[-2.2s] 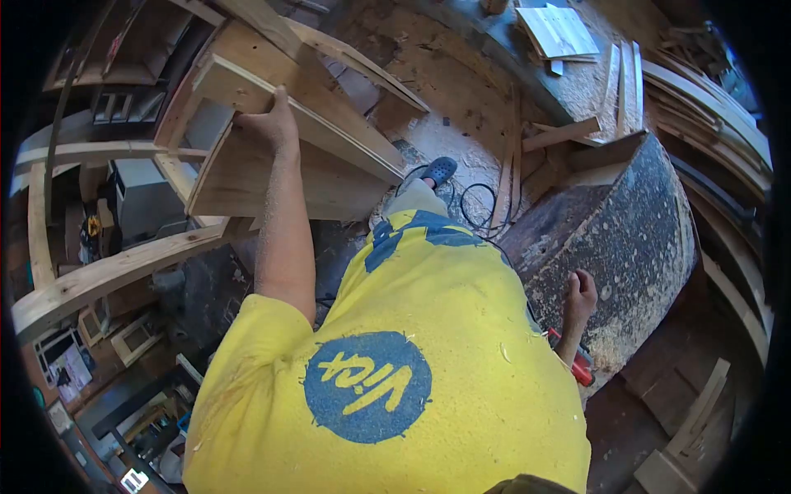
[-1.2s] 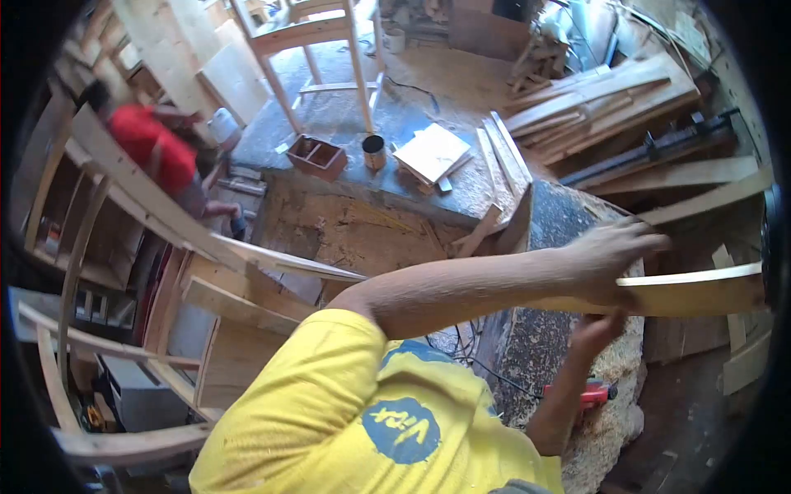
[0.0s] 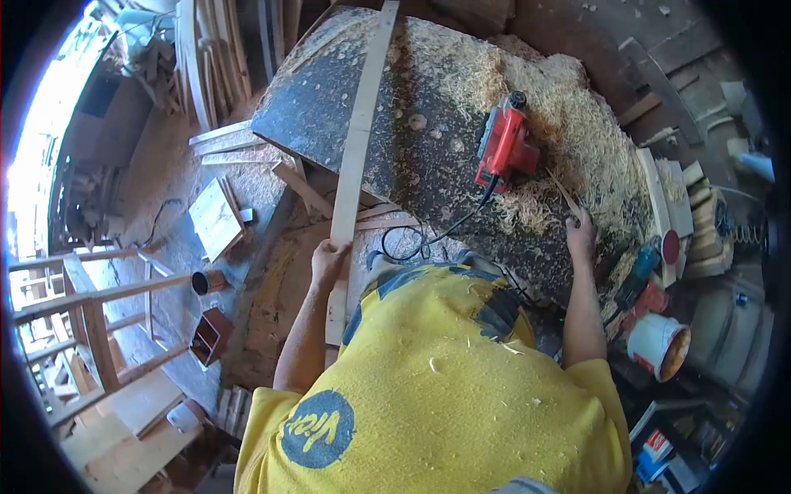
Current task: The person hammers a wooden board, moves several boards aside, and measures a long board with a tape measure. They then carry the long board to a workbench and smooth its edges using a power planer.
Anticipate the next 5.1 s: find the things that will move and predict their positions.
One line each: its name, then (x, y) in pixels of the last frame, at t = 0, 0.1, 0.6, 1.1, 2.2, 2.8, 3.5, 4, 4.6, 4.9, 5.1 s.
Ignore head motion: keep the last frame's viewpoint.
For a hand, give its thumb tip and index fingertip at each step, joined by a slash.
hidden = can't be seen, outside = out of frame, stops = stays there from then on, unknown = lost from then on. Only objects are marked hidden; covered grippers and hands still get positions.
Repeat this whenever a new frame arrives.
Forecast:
long curved wooden board: (353, 161) (360, 162) (356, 171) (349, 146) (350, 179) (304, 165) (373, 156) (368, 213) (348, 206) (334, 225) (325, 229)
thin wooden stick: (565, 195) (562, 189) (605, 216) (607, 255) (623, 241) (618, 253) stops
teal angle grinder with sanding disc: (643, 269) (643, 269) (643, 269) (643, 269) (643, 269) (640, 274) (664, 274) (681, 238) (687, 232) (682, 248) (682, 248)
left hand: (351, 246)/(339, 246) (363, 254)/(342, 243) (342, 244)/(367, 255) (322, 244)/(343, 254) (362, 292)/(364, 296) (309, 280)/(316, 285) (396, 244)/(404, 254) (381, 268)/(390, 285) (373, 285)/(369, 293) (360, 292)/(353, 287) (341, 291)/(357, 290)
right hand: (570, 220)/(583, 209) (568, 209)/(581, 194) (600, 233)/(605, 235) (607, 258)/(610, 261) (617, 263)/(626, 254) (622, 302)/(641, 303) (661, 287)/(665, 283) (676, 263)/(684, 253) (666, 213)/(672, 208) (528, 151)/(529, 138) (493, 131)/(499, 131)

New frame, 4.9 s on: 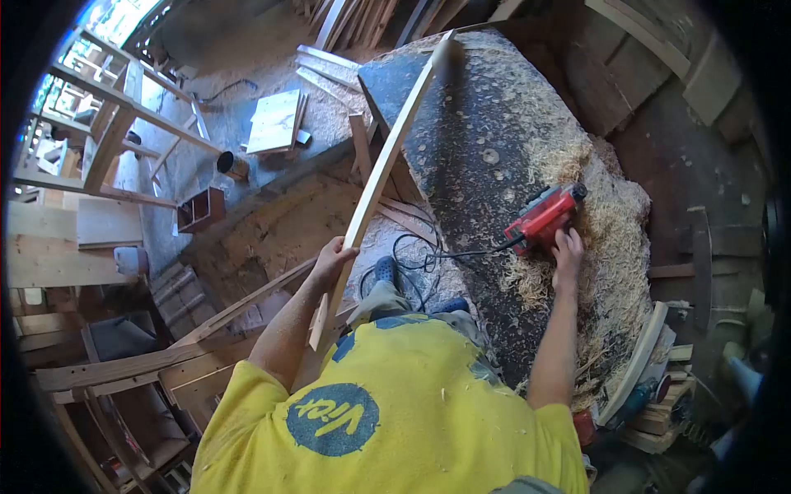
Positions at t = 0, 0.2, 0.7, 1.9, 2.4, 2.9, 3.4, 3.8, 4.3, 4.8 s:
long curved wooden board: (374, 185) (365, 184) (369, 166) (496, 286) (509, 280) (509, 245) (512, 273) (512, 255) stops
red power planer: (544, 219) (543, 218) (532, 268) (497, 460) (496, 461) (500, 455) (516, 439) (512, 417) (515, 402) (518, 388)
left hand: (357, 250)/(353, 244) (342, 239)/(354, 249) (347, 226)/(349, 241) (507, 332)/(486, 340) (521, 314)/(500, 319) (517, 288)/(502, 278) (523, 261)/(510, 267) (518, 250)/(512, 252) stops
right hand: (562, 233)/(568, 226) (545, 201)/(549, 205) (544, 249)/(546, 251) (499, 473)/(505, 470) (500, 475)/(508, 469) (498, 474)/(505, 469) (509, 460)/(516, 459) (505, 447)/(515, 444) (510, 433)/(523, 424) (512, 418)/(524, 410)

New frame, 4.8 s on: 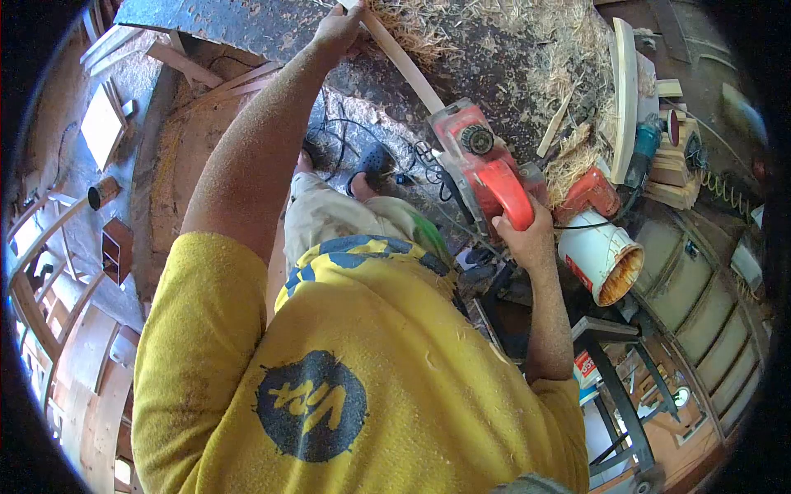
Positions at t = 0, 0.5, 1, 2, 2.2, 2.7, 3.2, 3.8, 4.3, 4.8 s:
red power planer: (484, 170) (464, 135) (438, 101) (366, 6) outside outside outside outside hidden hidden
left hand: (359, 7)/(359, 10) (277, 101)/(276, 100) (254, 207)/(251, 206) (201, 110)/(207, 110) (204, 116)/(210, 117) (189, 97)/(196, 98) (164, 34)/(170, 35) outside outside outside
right hand: (497, 218)/(508, 199) (479, 183)/(491, 164) (452, 137)/(462, 116) (375, 33)/(391, 14) (364, 17)/(380, 0) outside outside outside unknown

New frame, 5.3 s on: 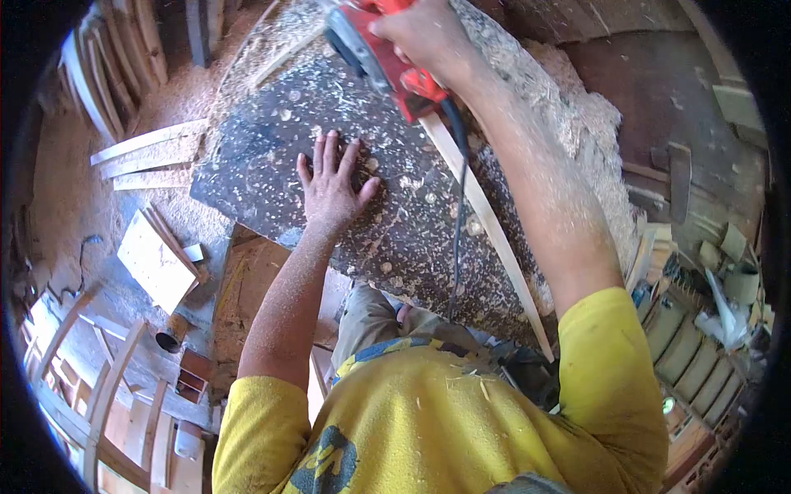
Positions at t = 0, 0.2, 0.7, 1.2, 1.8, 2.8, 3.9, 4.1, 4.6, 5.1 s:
red power planer: (386, 49) (371, 40) (499, 183) (584, 350) (480, 377) (459, 356) (456, 363) (445, 355) (422, 345) (409, 337)
thin wooden stick: (589, 316) (589, 316) (589, 316) (589, 316) (600, 302) (490, 322) (455, 307) (460, 309) (470, 312) (476, 313)
left hand: (373, 179)/(354, 139) (373, 179)/(353, 141) (349, 184)/(342, 169) (592, 384)/(593, 356) (491, 365)/(491, 352) (490, 313)/(477, 319) (489, 321)/(476, 322) (479, 314)/(460, 312) (450, 304)/(433, 303) (434, 291)/(419, 292)
right hand: (381, 26)/(392, 27) outside (499, 189)/(506, 158) (542, 396)/(542, 381) (585, 312)/(593, 306) (512, 326)/(508, 320) (486, 308)/(479, 302) (459, 304)/(457, 294) (492, 313)/(488, 304) (494, 316)/(485, 306)

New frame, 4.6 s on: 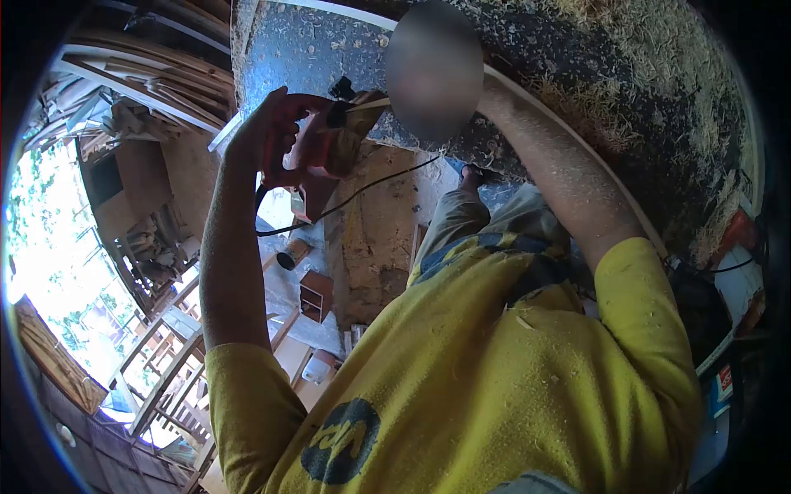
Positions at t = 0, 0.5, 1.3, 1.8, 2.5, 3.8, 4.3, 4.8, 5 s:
long curved wooden board: (501, 78) (501, 78) (501, 78) (501, 78) (501, 78) (540, 103) (533, 78) (535, 87) (531, 82)
red power planer: (316, 146) (318, 145) (319, 154) (334, 151) (418, 168) (677, 384) (687, 312) (676, 307) (681, 307)
thin wooden stick: (371, 105) (362, 99) (382, 104) (395, 106) (723, 167) stops
left hand: (284, 90)/(317, 105) (285, 90)/(313, 103) (291, 99)/(318, 109) (293, 100)/(333, 114) (364, 153)/(381, 141) (537, 123)/(556, 98) (525, 79)/(526, 58) (559, 127)/(559, 107) (539, 107)/(535, 89)
right hand: (405, 100)/(404, 94) (385, 95)/(382, 92) (365, 120)/(367, 121) (431, 107)/(441, 117) (485, 203)/(465, 146) (670, 420)/(686, 400) (680, 348)/(688, 340) (678, 336)/(684, 327) (683, 330)/(689, 322)

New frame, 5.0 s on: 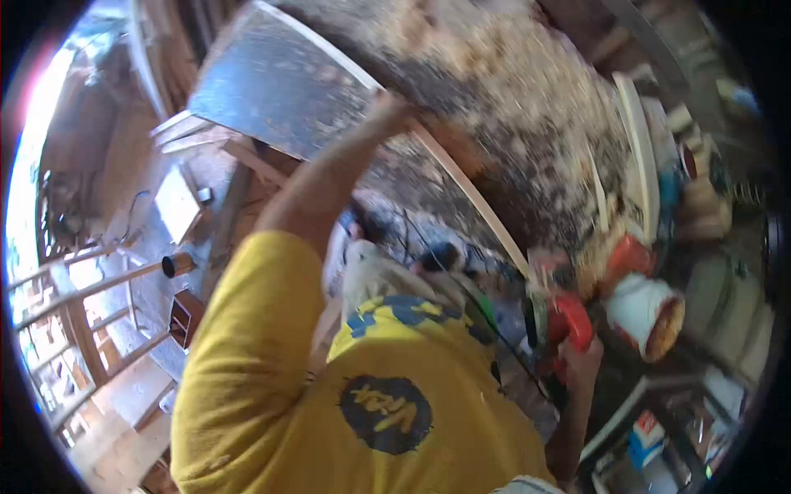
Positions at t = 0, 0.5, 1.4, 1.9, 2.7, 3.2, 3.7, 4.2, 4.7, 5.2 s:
long curved wooden board: (408, 121) (410, 124) (407, 118) (413, 123) (423, 112) stops
red power planer: (556, 319) (547, 305) (526, 262) (501, 226) (450, 164) (398, 110) (350, 62) (317, 37) (296, 23) (272, 11)
left hand: (404, 132)/(404, 119) (408, 134)/(413, 105) (407, 135)/(413, 104) (414, 138)/(414, 106) (365, 122)/(368, 88) (304, 114)/(295, 89) (281, 78)/(269, 63) (282, 67)/(268, 54) stops
right hand: (566, 342)/(572, 333) (553, 345)/(566, 328) (535, 308)/(555, 284) (514, 263)/(526, 244) (461, 187)/(471, 176) (408, 126)/(419, 117) (354, 71)/(367, 64) (319, 40)/(331, 35) (299, 23)/(312, 19) (276, 8)/(283, 6)

